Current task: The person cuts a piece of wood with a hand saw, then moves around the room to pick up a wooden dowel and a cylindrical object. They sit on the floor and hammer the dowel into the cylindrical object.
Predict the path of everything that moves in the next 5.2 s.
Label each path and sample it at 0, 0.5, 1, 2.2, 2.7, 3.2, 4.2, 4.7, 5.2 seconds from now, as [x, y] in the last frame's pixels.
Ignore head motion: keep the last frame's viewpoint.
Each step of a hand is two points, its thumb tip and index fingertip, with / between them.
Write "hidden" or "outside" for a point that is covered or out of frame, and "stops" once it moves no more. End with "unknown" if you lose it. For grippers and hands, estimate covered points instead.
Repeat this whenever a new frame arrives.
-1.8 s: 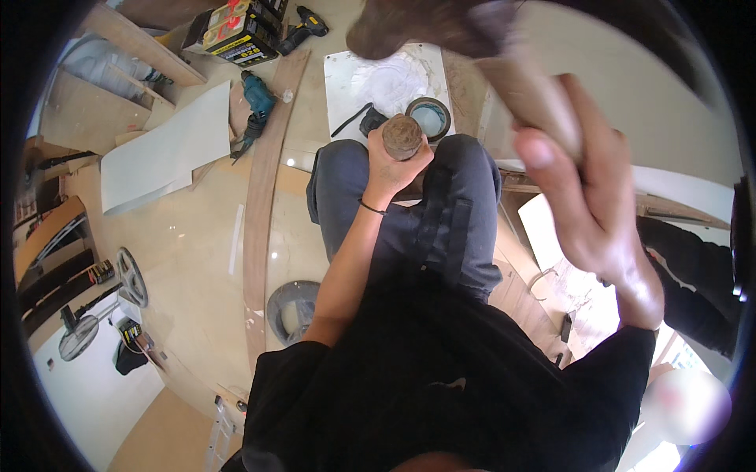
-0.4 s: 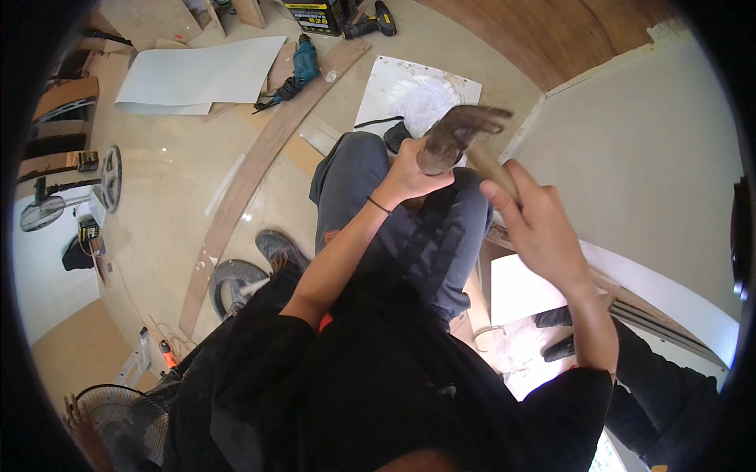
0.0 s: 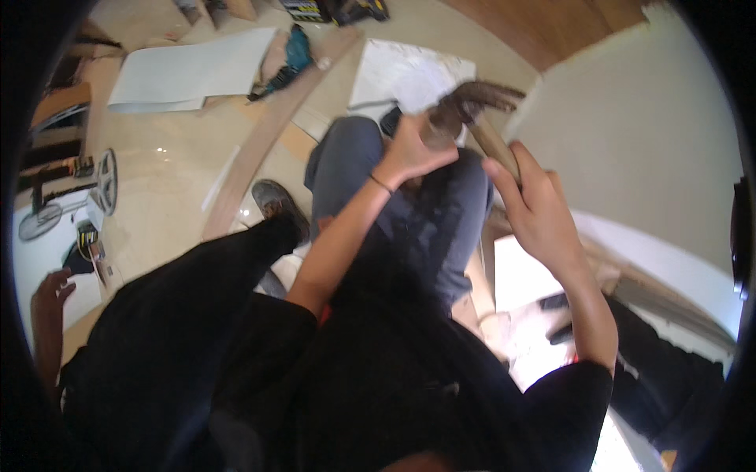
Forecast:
claw hammer with wooden handle: [490, 139] [514, 253] [479, 251] [469, 209] [457, 207] [460, 205] [403, 82] [377, 106] [377, 73]
wide chisel with brown wooden handle: [437, 135] [451, 162] [362, 133] [356, 121] [354, 119] [358, 121] [407, 125] [395, 121] [401, 113]
left hand: [448, 143]/[443, 133] [460, 174]/[457, 159] [380, 115]/[375, 120] [378, 116]/[373, 119] [377, 114]/[372, 118] [382, 117]/[375, 120] [428, 133]/[420, 125] [421, 124]/[412, 118] [421, 122]/[414, 118]
right hand: [495, 169]/[501, 172] [510, 259]/[491, 261] [471, 261]/[459, 265] [461, 220]/[459, 225] [449, 219]/[452, 221] [453, 217]/[456, 219] [384, 117]/[423, 112] [378, 111]/[409, 105] [377, 93]/[419, 102]

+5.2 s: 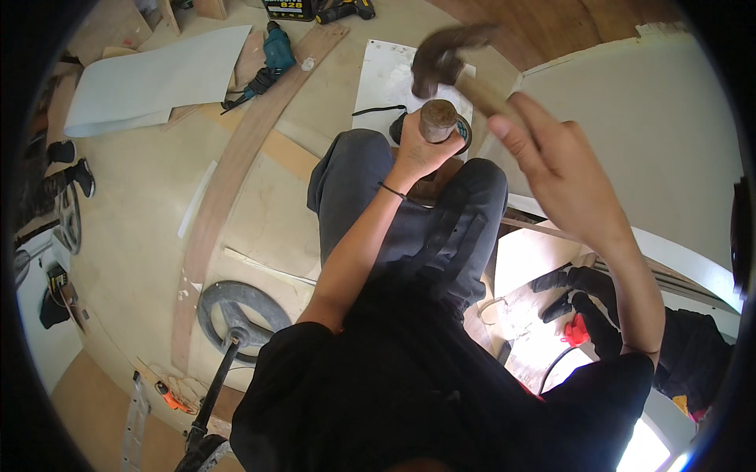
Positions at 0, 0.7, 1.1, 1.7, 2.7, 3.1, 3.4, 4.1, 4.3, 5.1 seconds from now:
claw hammer with wooden handle: [482, 97] [486, 120] [498, 123] [543, 83] [575, 115] [663, 95] [542, 133] [526, 223] [511, 221] [474, 252]
wide chisel with brown wooden handle: [437, 124] [442, 134] [444, 129] [444, 126] [441, 133] [441, 129] [437, 124] [399, 174] [403, 127] [465, 67]
left hand: [459, 135]/[450, 129] [462, 139]/[456, 130] [464, 138]/[456, 128] [465, 135]/[458, 126] [465, 143]/[457, 134] [465, 137]/[456, 127] [457, 129]/[452, 123] [420, 154]/[411, 161] [420, 111]/[406, 110] [481, 83]/[476, 64]
right hand: [500, 124]/[512, 131] [504, 130]/[515, 134] [512, 126]/[520, 130] [553, 135]/[553, 140] [516, 162]/[533, 160] [557, 109]/[560, 129] [541, 161]/[540, 185] [517, 222]/[510, 234] [501, 225]/[495, 238] [467, 255]/[472, 250]

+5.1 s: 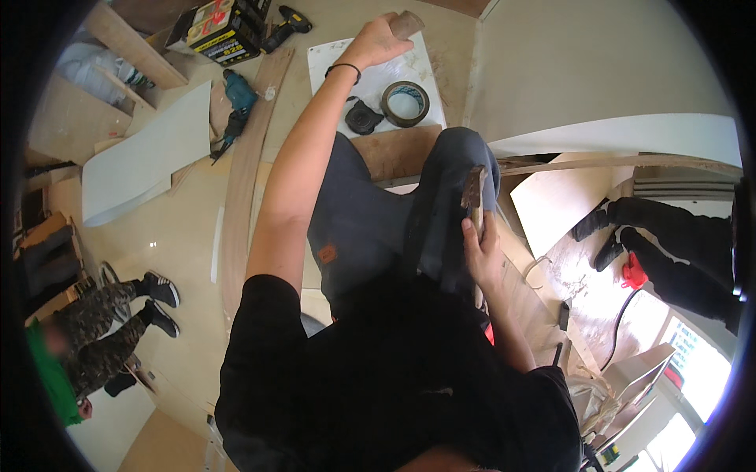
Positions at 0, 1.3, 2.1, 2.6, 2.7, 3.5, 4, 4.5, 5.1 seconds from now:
claw hammer with wooden handle: [476, 216] [601, 411] outside hidden hidden [594, 324] [569, 240] [496, 203] [498, 200]
wide chisel with brown wooden handle: [390, 33] [373, 53] hidden hidden hidden [354, 83] stops
narrow chisel with pale taped handle: hidden hidden hidden hidden hidden [560, 287] [512, 208] [476, 164] [383, 113]
left hand: [412, 41]/[402, 25] [381, 64]/[379, 39] unknown
right hand: [466, 221]/[475, 214] [592, 412]/[599, 417] outside unknown

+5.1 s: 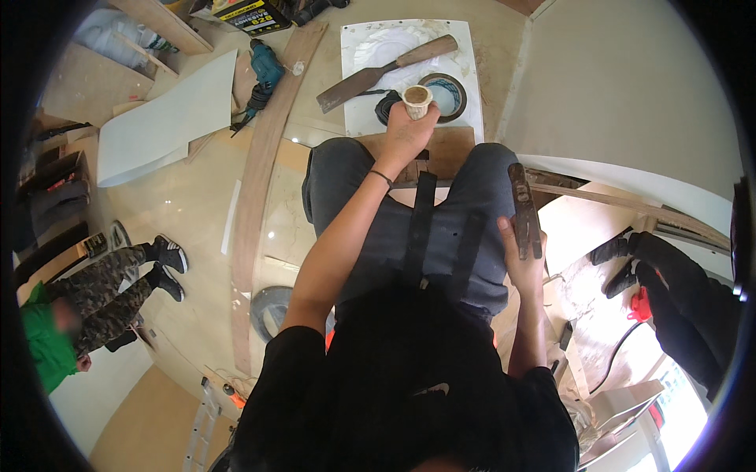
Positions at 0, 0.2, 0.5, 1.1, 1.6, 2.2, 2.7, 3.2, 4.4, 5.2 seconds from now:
claw hammer with wooden handle: [526, 224] [514, 221] [504, 222] [493, 221] [510, 184] [485, 145] [487, 152] [485, 150] [447, 118] [476, 31]
right hand: [499, 219]/[507, 234] [494, 223]/[497, 226] [483, 220]/[496, 233] [477, 222]/[488, 228] [495, 195]/[509, 170] [482, 155]/[481, 150] [484, 163]/[485, 161] [482, 159]/[482, 149] [449, 114]/[475, 121] [483, 81]/[491, 93]

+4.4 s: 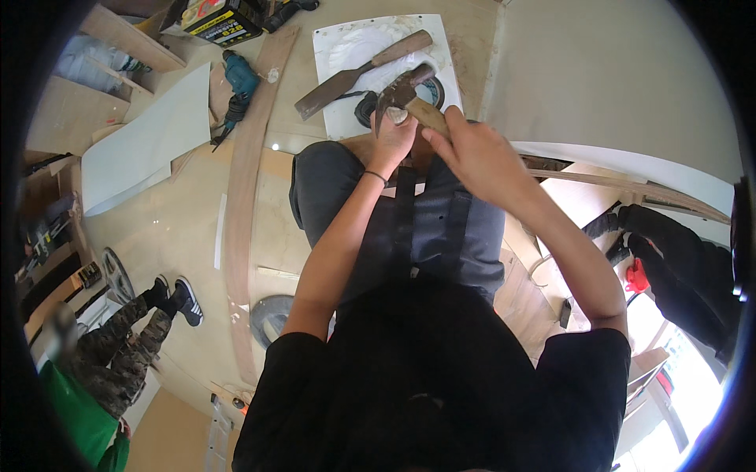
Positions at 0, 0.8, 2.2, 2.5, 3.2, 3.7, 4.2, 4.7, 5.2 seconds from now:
claw hammer with wooden handle: [428, 116] [451, 28] [503, 134] [510, 154] [486, 157] [470, 103] [565, 39] [578, 35] [579, 26]
narrow chisel with pale taped handle: [397, 117] [399, 116] [397, 108] [409, 107] [392, 92] [418, 101] [415, 100] [419, 99] [422, 97]
left hand: [412, 109]/[411, 111] [415, 113]/[416, 117] [416, 105]/[413, 118] [422, 106]/[419, 111] [410, 87]/[408, 90] [432, 99]/[422, 91] [425, 96]/[421, 95] [426, 97]/[420, 92] [428, 96]/[422, 88]
right hand: [429, 112]/[455, 116] [462, 79]/[470, 88] [478, 136]/[492, 150] [493, 162]/[498, 173] [476, 174]/[486, 158] [453, 127]/[467, 119] [516, 85]/[516, 99] [526, 85]/[522, 113] [497, 70]/[502, 99]

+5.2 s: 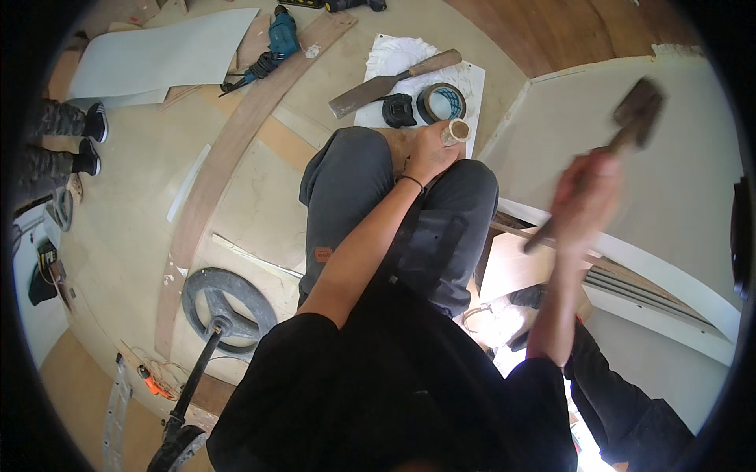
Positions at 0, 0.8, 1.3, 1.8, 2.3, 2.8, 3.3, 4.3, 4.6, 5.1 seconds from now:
claw hammer with wooden handle: [617, 147] [490, 175] [474, 151] [477, 150] [478, 150] [474, 140] [502, 225] [484, 224] [491, 227] [494, 228]
narrow chisel with pale taped handle: [454, 135] [438, 122] [440, 131] [442, 133] [437, 133] [437, 130] [452, 123] [418, 139] [406, 150] [410, 143]
left hand: [460, 136]/[457, 127] [457, 136]/[451, 134] [458, 134]/[457, 126] [460, 133]/[455, 127] [455, 130]/[449, 134] [452, 133]/[449, 135] [464, 128]/[456, 130] [444, 141]/[446, 131] [429, 157]/[442, 139] [426, 168]/[450, 143]
right hand: [556, 151]/[541, 168] [483, 196]/[487, 189] [470, 165]/[479, 172] [484, 144]/[491, 154] [481, 145]/[490, 167] [475, 149]/[482, 166] [500, 227]/[483, 242] [490, 224]/[468, 237] [495, 230]/[471, 239] [500, 231]/[476, 240]

